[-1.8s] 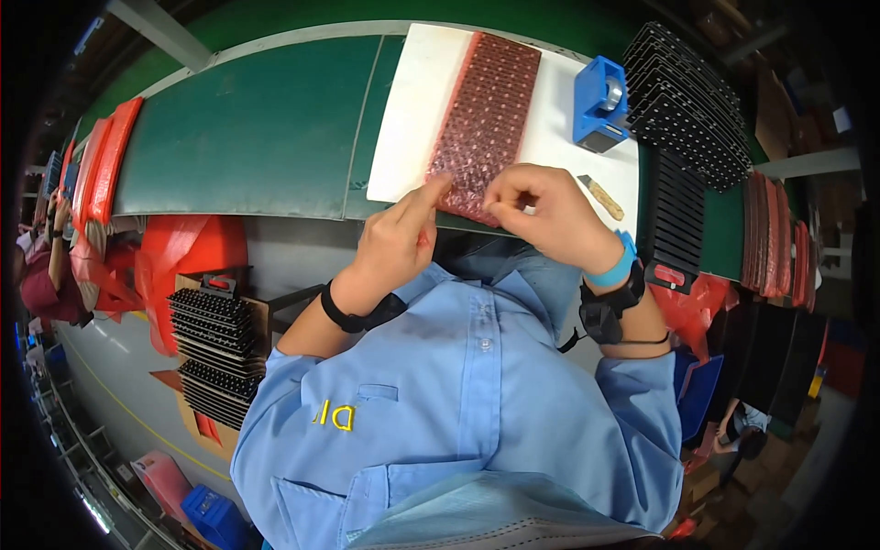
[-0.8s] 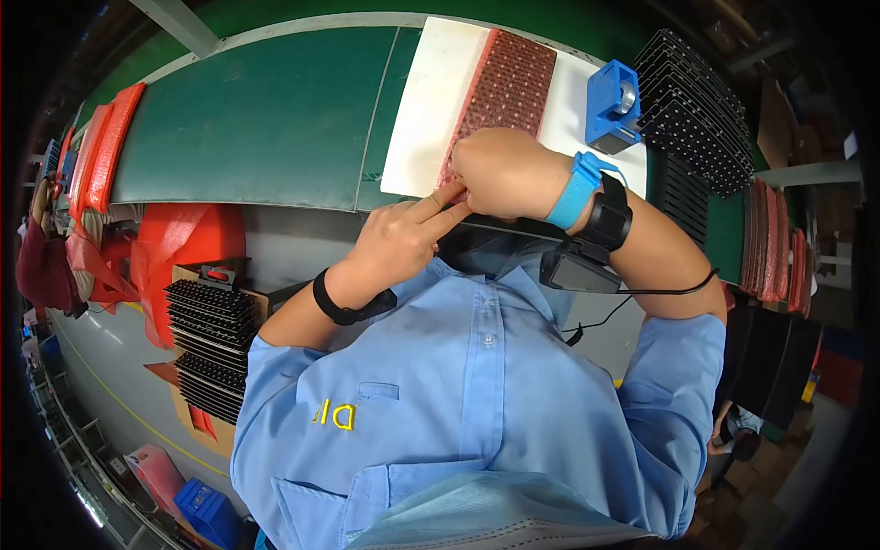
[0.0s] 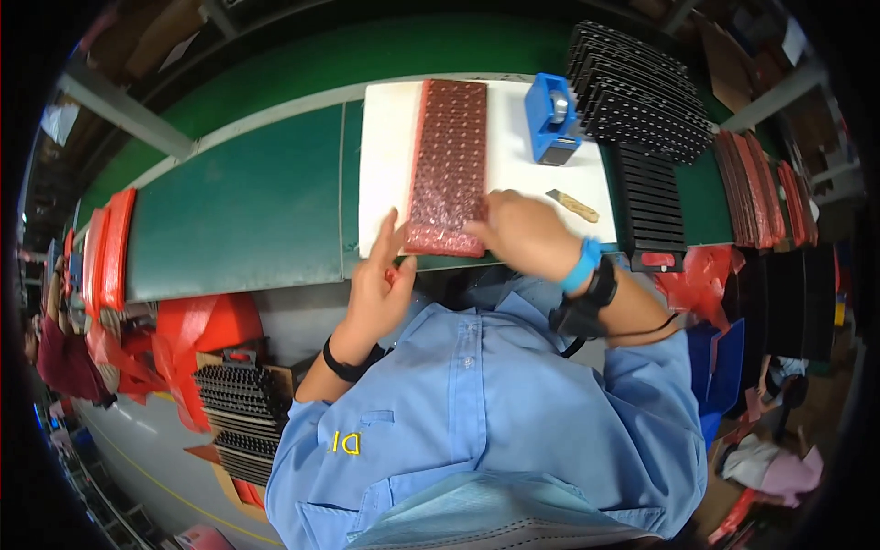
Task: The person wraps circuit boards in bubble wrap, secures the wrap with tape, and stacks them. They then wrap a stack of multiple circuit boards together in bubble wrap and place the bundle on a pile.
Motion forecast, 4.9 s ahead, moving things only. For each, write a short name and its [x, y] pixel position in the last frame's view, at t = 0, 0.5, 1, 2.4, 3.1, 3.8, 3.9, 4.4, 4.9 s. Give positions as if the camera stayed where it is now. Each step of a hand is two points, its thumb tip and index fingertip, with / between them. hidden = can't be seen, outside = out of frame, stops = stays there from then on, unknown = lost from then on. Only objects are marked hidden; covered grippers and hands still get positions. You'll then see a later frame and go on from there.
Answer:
bundle of circuit boards in pink bubble wrap: [450, 165] [508, 181] [599, 210] [563, 191] [749, 216] [756, 181] stops
long pink bubble wrap strip: [392, 276] [397, 301] [499, 275] [539, 262] [437, 272] [426, 271] [432, 266] [427, 274] [436, 266]
left hand: [402, 263]/[398, 215] [395, 267]/[410, 222] [566, 204]/[566, 176] [578, 225]/[548, 175] [434, 169]/[457, 166] [411, 173]/[434, 172] [416, 172]/[438, 172] [399, 170]/[423, 169] [407, 176]/[428, 145]
right hand: [472, 226]/[495, 209] [558, 217]/[536, 186] [656, 282]/[623, 233] [603, 264]/[576, 225] [751, 274]/[754, 253] [769, 217]/[767, 207] [767, 219]/[769, 215] [762, 205]/[766, 199] [801, 423]/[790, 426]

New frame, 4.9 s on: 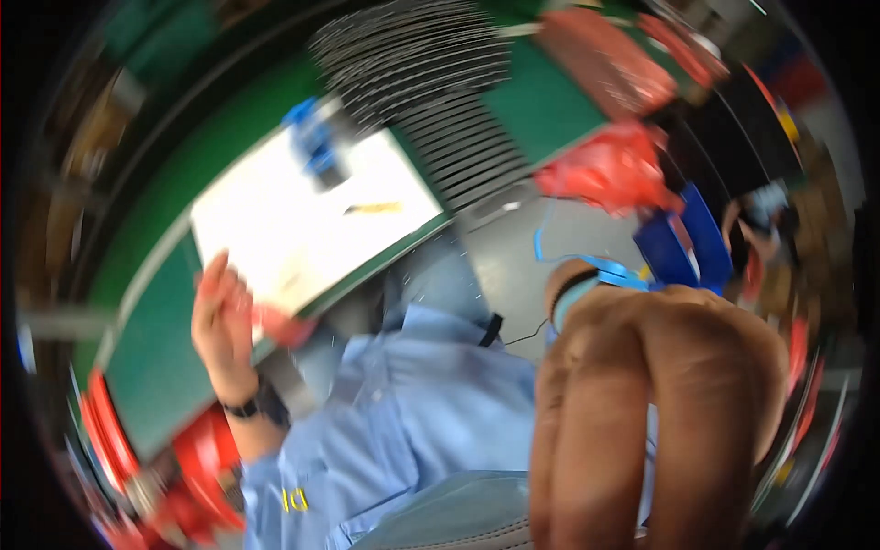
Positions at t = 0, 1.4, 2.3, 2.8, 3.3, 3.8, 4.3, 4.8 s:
long pink bubble wrap strip: [279, 324] [232, 340] [274, 261] [287, 241] [408, 138] [252, 255] [283, 237] [276, 236]
black circuit board: hidden hidden hidden hidden hidden hidden [440, 70] [365, 56]
left hand: [215, 270]/[228, 231] [174, 437]/[111, 354] [324, 341]/[317, 332] [291, 334]/[291, 325] [344, 336]/[345, 328] [219, 240]/[227, 232] [262, 215]/[282, 210] [242, 218]/[263, 204]
right hand: [765, 386]/[720, 422] [214, 389]/[205, 372] [236, 199]/[217, 174] [155, 111]/[136, 98] outside [211, 219]/[227, 216] [457, 61]/[460, 41] [427, 50]/[430, 36]

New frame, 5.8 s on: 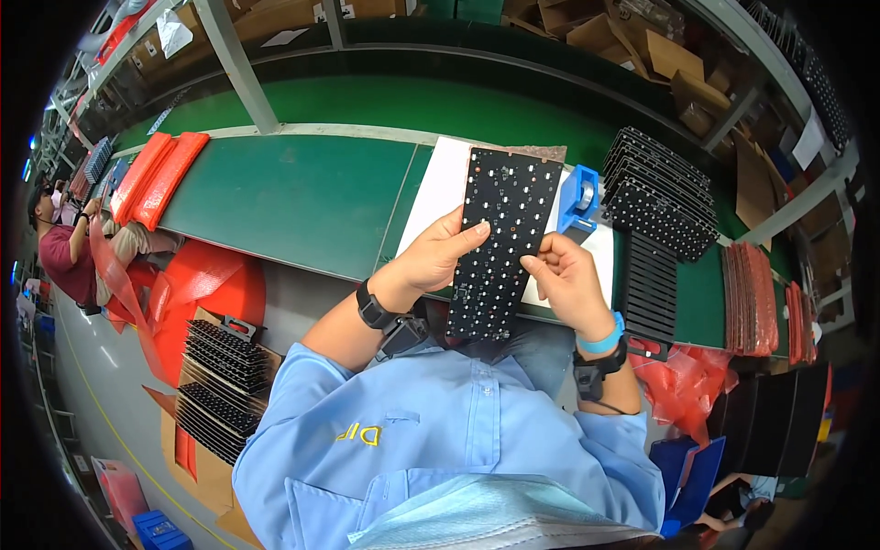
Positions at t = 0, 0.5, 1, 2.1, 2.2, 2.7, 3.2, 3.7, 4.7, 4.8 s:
long pink bubble wrap strip: [536, 153] [561, 180] [487, 298] [482, 248] [483, 249] [492, 257] [486, 259] [450, 336] [391, 329] [430, 245]
black circuit board: [502, 241] [511, 251] [583, 171] [483, 243] [485, 244] [495, 252] [487, 254] [468, 214] hidden hidden
black circuit board: [660, 223] [660, 223] [660, 223] [660, 223] [660, 223] [653, 214] [674, 188] [490, 250] [451, 257] [441, 257]
left hand: [486, 218]/[510, 199] [490, 239]/[518, 221] [464, 334]/[475, 321] [458, 319]/[472, 320] [460, 314]/[469, 320] [452, 314]/[458, 322] [448, 314]/[455, 324] [436, 319]/[443, 328] [385, 314]/[388, 314] [357, 306]/[359, 301]
right hand: [526, 254]/[528, 252] [552, 206]/[563, 167] [669, 106]/[662, 87] [483, 325]/[481, 302] [481, 330]/[482, 306] [676, 224]/[681, 213] [703, 205]/[713, 192] [518, 225]/[532, 208] [514, 189]/[516, 184] [513, 202]/[508, 197]

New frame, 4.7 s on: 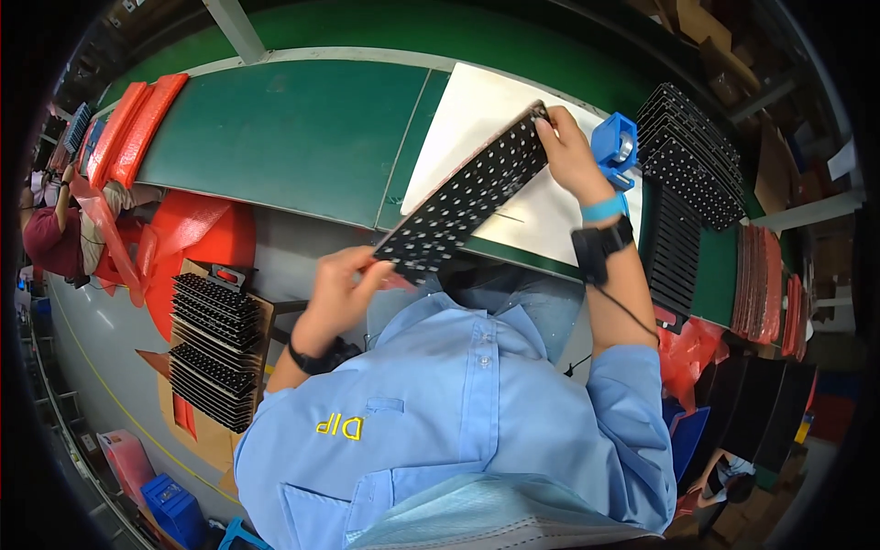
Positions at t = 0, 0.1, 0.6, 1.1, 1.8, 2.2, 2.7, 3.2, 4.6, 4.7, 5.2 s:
long pink bubble wrap strip: [396, 279] [444, 184] [486, 224] [418, 72] [501, 37] [455, 48] [437, 77] [420, 116] [414, 173] [412, 171] [409, 154]
black circuit board: [465, 197] [456, 196] [483, 239] [717, 96] [657, 52] outside [441, 58] [429, 103] [416, 169] [414, 166] [411, 151]
left hand: [389, 263]/[393, 263] [357, 255]/[360, 250] [323, 200]/[338, 182] [476, 105]/outside [600, 26]/[585, 13] [429, 4]/outside [388, 68]/[398, 50] [357, 108]/[380, 85] [358, 131]/[388, 93] [357, 129]/[387, 92] [374, 114]/[407, 80]
right hand: [540, 126]/[541, 121] [541, 141]/[535, 135] [633, 260]/[637, 249] [728, 294]/[751, 277] [429, 210]/[388, 245] [529, 198]/[533, 187] [532, 190]/[545, 178] [528, 194]/[533, 200] [502, 212]/[509, 218] [501, 214]/[510, 218] [497, 225]/[496, 198]

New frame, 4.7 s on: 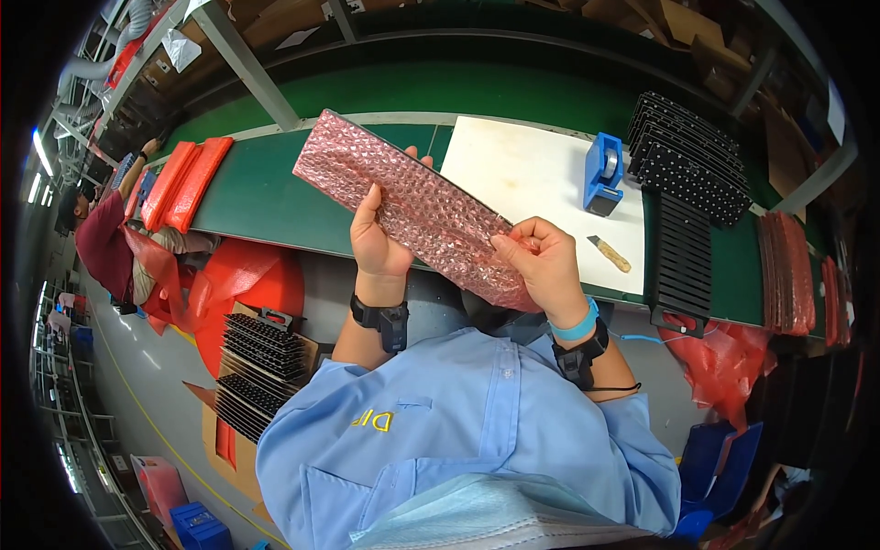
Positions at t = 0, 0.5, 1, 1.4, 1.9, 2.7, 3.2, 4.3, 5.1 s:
long pink bubble wrap strip: [418, 210] [413, 197] [436, 176] [503, 145] [522, 204] [504, 234] [505, 235] [458, 320] [406, 306]
black circuit board: [418, 206] [413, 194] [436, 176] [502, 131] [524, 195] [506, 228] [506, 230] hidden hidden
black circuit board: [690, 187] [690, 187] [690, 187] [690, 187] [690, 187] [682, 179] [681, 183] [489, 239] [467, 248]
left hand: [372, 181]/[393, 150] [382, 168]/[406, 138] [412, 172]/[469, 135] [498, 181]/[511, 157] [508, 240]/[517, 243] [470, 287]/[482, 292] [475, 291]/[485, 299] [448, 293]/[452, 305] [375, 301]/[372, 295]
right hand: [496, 239]/[506, 242] [492, 248]/[492, 227] [495, 244]/[477, 224] [551, 211]/[502, 207] [535, 232]/[521, 222] [702, 175]/[705, 166] [710, 176]/[714, 149] [520, 164]/[536, 154] [537, 203]/[535, 199]

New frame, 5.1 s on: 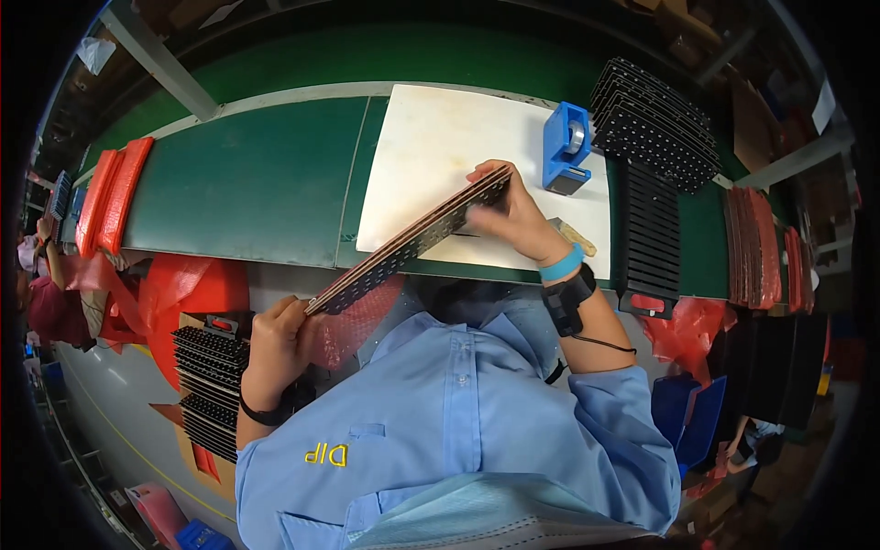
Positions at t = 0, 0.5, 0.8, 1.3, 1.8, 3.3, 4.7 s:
long pink bubble wrap strip: [351, 323] [346, 333] [396, 318] [445, 236] [460, 224] [449, 219] [347, 321]
black circuit board: [410, 243] [451, 315] [572, 324] [563, 124] [448, 225] [450, 214] hidden
black circuit board: [656, 148] [656, 148] [656, 148] [656, 148] [656, 148] [671, 108] [406, 238]
left hand: [317, 319]/[312, 313] [345, 303]/[348, 286] [398, 328]/[403, 314] [416, 313]/[425, 308] [435, 317]/[450, 312] [403, 284]/[417, 290] [328, 304]/[327, 294]
right hand: [488, 186]/[485, 181] [593, 326]/[585, 283] [727, 367]/[740, 304] [619, 131]/[614, 99] [433, 287]/[443, 245] [711, 129]/[715, 122] [491, 137]/[480, 158]

